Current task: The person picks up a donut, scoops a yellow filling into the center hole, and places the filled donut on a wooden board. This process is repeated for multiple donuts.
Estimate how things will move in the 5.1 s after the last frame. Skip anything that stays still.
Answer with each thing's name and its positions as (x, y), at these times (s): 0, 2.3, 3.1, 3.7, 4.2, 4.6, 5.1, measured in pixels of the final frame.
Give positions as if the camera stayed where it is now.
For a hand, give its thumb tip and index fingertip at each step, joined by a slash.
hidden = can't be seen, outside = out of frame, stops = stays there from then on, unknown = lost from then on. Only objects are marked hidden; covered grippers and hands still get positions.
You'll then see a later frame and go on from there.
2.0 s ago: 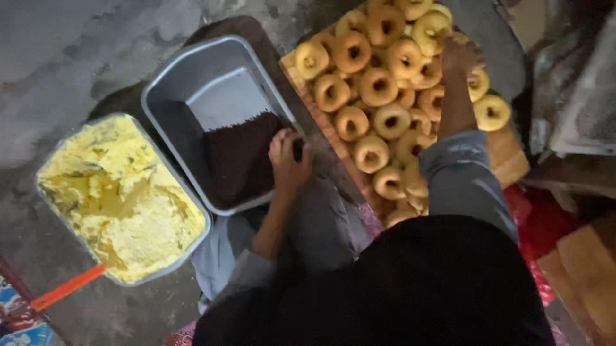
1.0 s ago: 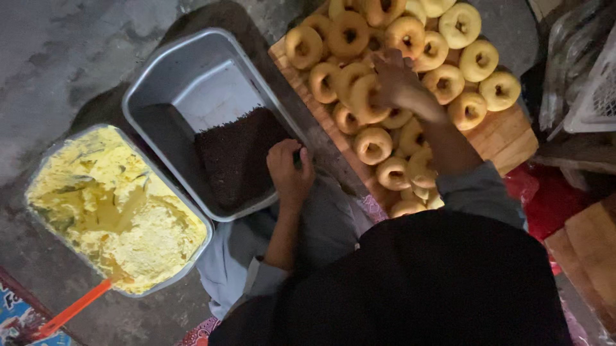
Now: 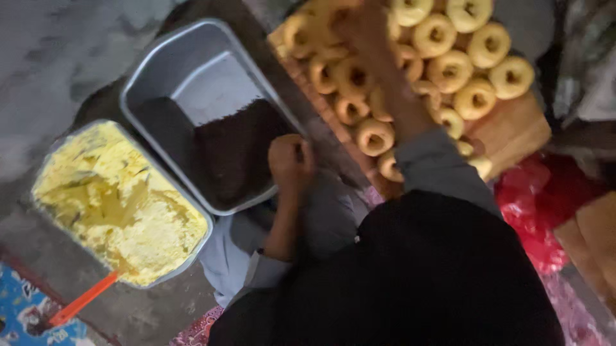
golden ring donut: (475, 99) (475, 99) (475, 99) (477, 121) (395, 227) outside outside
golden ring donut: hidden hidden hidden hidden (354, 172) (238, 260) (186, 285)
pale ring donut: (511, 77) (511, 77) (502, 65) (481, 57) stops
golden ring donut: (332, 21) (315, 35) stops
left hand: (305, 142)/(301, 143) (278, 95)/(292, 89) (353, 141)/(346, 121) (374, 160)/(366, 137) (355, 178)/(344, 160) (218, 269)/(222, 251) (167, 301)/(175, 281)
right hand: (341, 20)/outside (466, 30)/(485, 22) (498, 63)/(506, 55) (460, 96)/(466, 90) (382, 165)/(383, 147) (261, 268)/(248, 250) (158, 261)/(142, 259)

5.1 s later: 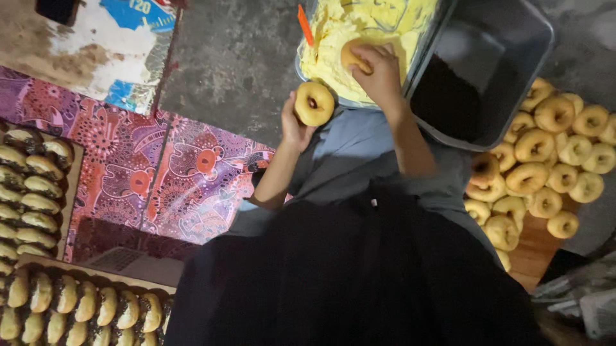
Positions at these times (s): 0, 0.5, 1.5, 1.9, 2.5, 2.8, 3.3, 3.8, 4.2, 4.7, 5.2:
golden ring donut: (357, 57) (365, 57) (371, 109) (395, 129) (400, 128) (421, 128) (392, 121) (475, 97) (485, 107) (575, 240) (554, 291)
golden ring donut: (314, 103) (320, 106) (341, 108) (375, 118) (370, 119) (377, 121) (363, 116) (389, 138) (389, 142) (387, 134) (397, 134)
left hand: (291, 92)/(310, 90) (297, 93)/(315, 89) (328, 94)/(347, 92) (371, 124)/(374, 119) (360, 112)/(379, 107) (360, 110)/(380, 105) (349, 102)/(371, 98) (372, 121)/(393, 122) (371, 128)/(391, 130) (372, 119)/(391, 121) (390, 119)/(402, 118)
right hand: (353, 67)/(355, 52) (350, 76)/(349, 57) (358, 133)/(367, 118) (402, 124)/(401, 114) (383, 138)/(398, 127) (405, 135)/(418, 123) (374, 152)/(385, 121) (469, 96)/(477, 85) (487, 110)/(490, 99) (570, 255)/(575, 247) (569, 308)/(570, 300)

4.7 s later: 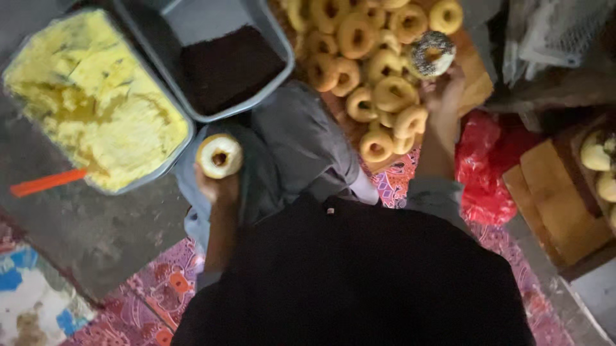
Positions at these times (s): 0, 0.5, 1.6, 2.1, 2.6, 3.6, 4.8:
golden ring donut: (432, 54) (478, 93) (459, 95) stops
golden ring donut: (219, 157) (219, 154) (263, 154) (219, 73) (276, 62) (458, 81) (455, 73)
pale ring donut: (446, 16) (446, 16) (446, 16) (446, 16) (446, 16) (446, 16) (238, 142)
pale ring donut: (408, 23) (408, 23) (408, 23) (408, 23) (408, 23) (408, 23) (244, 147)
left hand: (192, 165)/(209, 146) (191, 161)/(205, 142) (239, 135)/(247, 124) (212, 142)/(229, 131) (204, 142)/(223, 130) (180, 142)/(211, 129) (202, 156)/(237, 135)
right hand: (448, 63)/(444, 53) (504, 90)/(499, 82) (287, 118)/(274, 111) (234, 63)/(227, 54) (306, 44)/(294, 37) (484, 66)/(494, 70) (250, 128)/(244, 111)

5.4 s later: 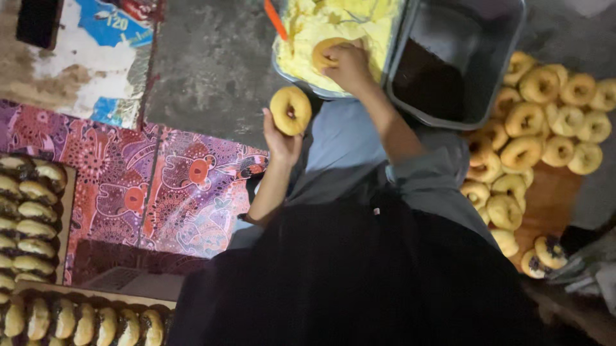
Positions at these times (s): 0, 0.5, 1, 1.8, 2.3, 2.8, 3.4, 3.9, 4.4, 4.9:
pale ring donut: (331, 55) (288, 98) (292, 99) (311, 95) (342, 92) (332, 106) (357, 102) (342, 109) (426, 88) (504, 152)
pale ring donut: (291, 110) (286, 112) (285, 111) (298, 110) (305, 111) (310, 100) (312, 114) (317, 111) (365, 139) (354, 126)
left hand: (262, 109)/(286, 100) (268, 105)/(289, 95) (265, 99)/(288, 89) (278, 98)/(299, 90) (280, 101)/(305, 95) (304, 112)/(323, 94) (288, 109)/(311, 100) (305, 104)/(330, 95) (350, 124)/(372, 123) (342, 113)/(361, 112)
right hand: (322, 71)/(325, 54) (301, 115)/(294, 98) (304, 118)/(295, 103) (313, 120)/(306, 102) (328, 119)/(337, 90) (325, 132)/(333, 104) (340, 124)/(343, 101) (337, 155)/(338, 114) (420, 95)/(428, 85) (520, 172)/(517, 155)

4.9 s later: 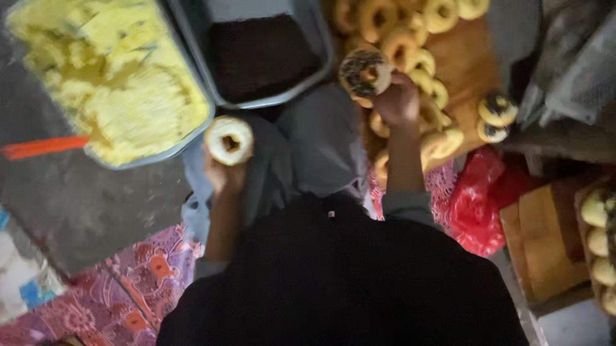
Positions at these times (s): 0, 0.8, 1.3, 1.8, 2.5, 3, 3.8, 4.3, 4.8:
pale ring donut: (365, 73) (485, 92) stops
pale ring donut: (229, 140) (235, 135) (284, 107) (270, 48) (478, 70) (471, 83) (469, 76) (474, 69) (479, 61)
left hand: (202, 144)/(220, 127) (215, 137)/(237, 120) (243, 129)/(253, 128) (209, 135)/(221, 127) (184, 135)/(204, 127) (186, 128)/(210, 123) (182, 124)/(206, 122) (183, 129)/(208, 121) (188, 126)/(212, 116)
right hand: (394, 80)/(382, 63) (489, 99)/(495, 92) (294, 87)/(284, 87) (276, 49)/(274, 37) (503, 68)/(501, 68) (488, 88)/(501, 77) (448, 95)/(490, 70) (448, 56)/(480, 41) outside

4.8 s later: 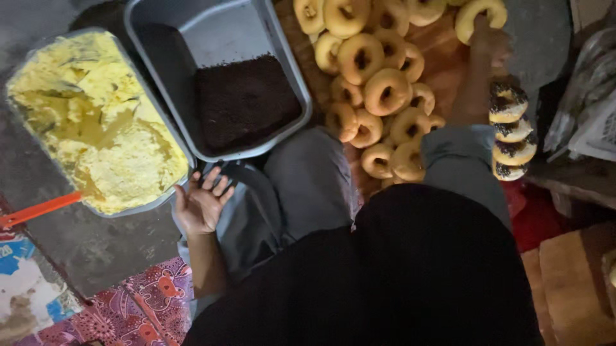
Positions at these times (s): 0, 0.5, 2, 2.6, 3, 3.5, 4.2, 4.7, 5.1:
pale ring donut: (480, 19) (252, 172) (114, 204) (117, 236) (124, 238) (101, 260) (120, 243) (206, 105) (230, 99)
pale ring donut: hidden (243, 166) (191, 180) (184, 184) (183, 181) (181, 191) (198, 178) (245, 164) (262, 160)
left hand: (174, 186)/(198, 174) (193, 191)/(220, 161) (117, 239)/(124, 220) (112, 245)/(122, 224) (110, 260)/(112, 233) (112, 252)/(121, 229) (125, 239)/(134, 220) (170, 211)/(184, 196) (199, 198)/(212, 183)
right hand: (446, 11)/(468, 6) (262, 170)/(255, 149) (129, 224)/(110, 223) (140, 251)/(114, 258) (122, 260)/(113, 237) (107, 272)/(81, 272) (130, 261)/(109, 264) (196, 126)/(187, 103) (231, 109)/(225, 94)

